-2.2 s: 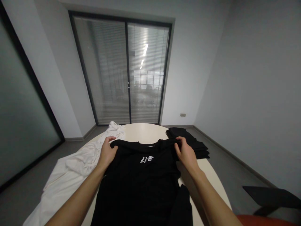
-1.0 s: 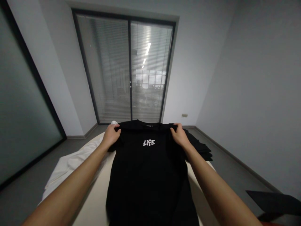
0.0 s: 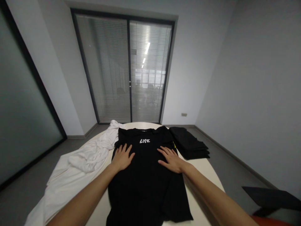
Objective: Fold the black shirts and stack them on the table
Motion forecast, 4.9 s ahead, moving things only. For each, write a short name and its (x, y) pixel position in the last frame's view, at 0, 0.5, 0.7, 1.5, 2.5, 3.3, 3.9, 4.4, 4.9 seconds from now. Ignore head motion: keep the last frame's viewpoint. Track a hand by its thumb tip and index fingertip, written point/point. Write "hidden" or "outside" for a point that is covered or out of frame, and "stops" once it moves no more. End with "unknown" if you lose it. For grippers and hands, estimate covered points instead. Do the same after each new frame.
black T-shirt with white lettering and yellow print: (145, 168) (146, 170) (147, 169) (146, 160) (146, 150) (145, 152) (146, 153) (146, 173) (146, 174)
left hand: (133, 153)/(131, 145) (129, 158)/(126, 151) (121, 163)/(118, 156) (121, 166)/(129, 166) (124, 153)/(120, 145) (122, 147)/(123, 145) (115, 149)/(116, 147) (130, 175)/(131, 177) outside
right hand: (160, 161)/(158, 151) (175, 162)/(180, 164) (180, 166)/(178, 159) (172, 165)/(163, 163) (173, 161)/(170, 153) (179, 146)/(177, 145) (183, 149)/(180, 149) (179, 163)/(176, 169) (174, 164)/(172, 162)

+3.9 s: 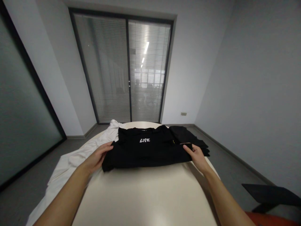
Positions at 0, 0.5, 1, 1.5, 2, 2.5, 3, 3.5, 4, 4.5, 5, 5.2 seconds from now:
black T-shirt with white lettering and yellow print: (146, 152) (147, 171) (147, 172) (148, 173) (148, 176) (147, 175) (146, 173) (147, 169) stops
left hand: (115, 148)/(116, 146) (131, 174)/(131, 175) outside (139, 197)/(147, 166) (144, 184)/(145, 163) (139, 156)/(134, 148) (141, 152)/(136, 145) stops
right hand: (183, 147)/(180, 148) (179, 161)/(177, 167) (174, 163)/(172, 160) (176, 168)/(173, 157) (166, 156)/(169, 153) (152, 154)/(154, 148) (163, 142)/(166, 140) (177, 132)/(178, 134) (174, 130)/(176, 125) (178, 125)/(178, 125) (163, 131)/(166, 130) (157, 140)/(159, 137)

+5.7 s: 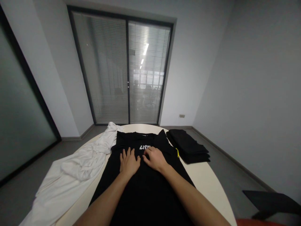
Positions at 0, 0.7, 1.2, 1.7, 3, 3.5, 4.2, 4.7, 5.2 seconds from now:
black T-shirt with white lettering and yellow print: (144, 177) (145, 180) (140, 183) (140, 182) (139, 175) stops
left hand: (137, 157)/(133, 149) (118, 149)/(121, 148) (105, 141)/(106, 139) (112, 143)/(113, 137) (107, 141)/(97, 135) (113, 141)/(117, 134) (123, 156)/(124, 152) (107, 162)/(109, 158) (117, 155)/(118, 150)
right hand: (144, 156)/(146, 155) outside/(126, 220) outside/(117, 221) (150, 151)/(150, 149) (140, 140)/(142, 136) (130, 143)/(128, 140) (131, 144)/(127, 140) (130, 146)/(129, 138) (128, 148)/(127, 144)

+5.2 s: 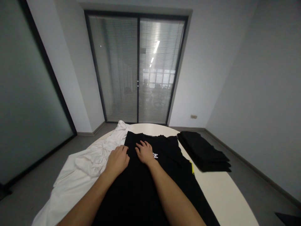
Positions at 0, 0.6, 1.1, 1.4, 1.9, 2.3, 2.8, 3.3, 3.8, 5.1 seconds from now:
black T-shirt with white lettering and yellow print: (148, 181) (150, 182) (152, 181) (152, 181) (151, 182) (150, 181) (150, 180) (150, 180) (149, 180) (150, 188)
left hand: (126, 155)/(127, 150) (131, 160)/(130, 151) (157, 162)/(155, 151) stops
right hand: (137, 148)/(136, 144) (174, 145)/(177, 145) (181, 145)/(183, 143) (175, 149)/(181, 141) (173, 147)/(176, 141) (165, 148)/(171, 144) (162, 148)/(166, 143) (167, 147)/(168, 146) (161, 148)/(165, 143) (180, 155)/(184, 156)

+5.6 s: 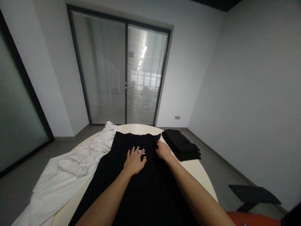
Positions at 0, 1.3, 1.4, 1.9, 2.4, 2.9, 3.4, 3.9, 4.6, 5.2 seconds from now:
black T-shirt with white lettering and yellow print: (135, 178) (134, 179) (133, 179) (133, 180) (132, 180) (131, 180) (131, 178) (130, 171) (130, 167) (131, 170)
right hand: (158, 150)/(157, 143) (154, 161)/(154, 164) (152, 161)/(152, 161) (152, 177)/(154, 172) (153, 196)/(152, 195) outside/(159, 217) (147, 171)/(149, 170) (158, 140)/(157, 137) (148, 133)/(148, 130) (150, 135)/(153, 131)

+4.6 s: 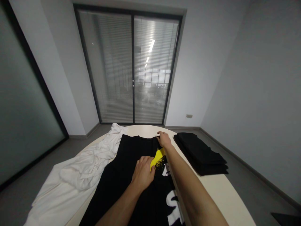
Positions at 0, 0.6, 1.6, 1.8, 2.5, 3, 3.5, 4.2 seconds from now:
black T-shirt with white lettering and yellow print: (137, 181) (138, 183) (140, 184) (143, 180) (147, 177) (146, 188) stops
left hand: (153, 166)/(155, 159) (152, 165)/(155, 158) (126, 144)/(127, 144) (129, 141)/(130, 139) (150, 156)/(152, 154) outside outside outside
right hand: (158, 137)/(158, 133) (160, 139)/(164, 135) (164, 148)/(160, 145) (165, 145)/(162, 141) (164, 146)/(163, 145) (165, 169)/(163, 162) (166, 172)/(164, 162) (162, 163)/(163, 160)

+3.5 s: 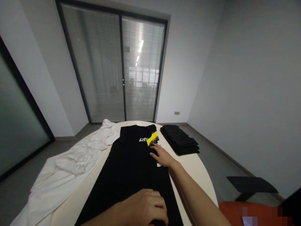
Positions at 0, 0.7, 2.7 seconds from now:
black T-shirt with white lettering and yellow print: (133, 168) (133, 167) (139, 169)
left hand: outside/(165, 225) outside outside
right hand: (151, 154)/(150, 147) (148, 148)/(150, 146) (160, 143)/(160, 140)

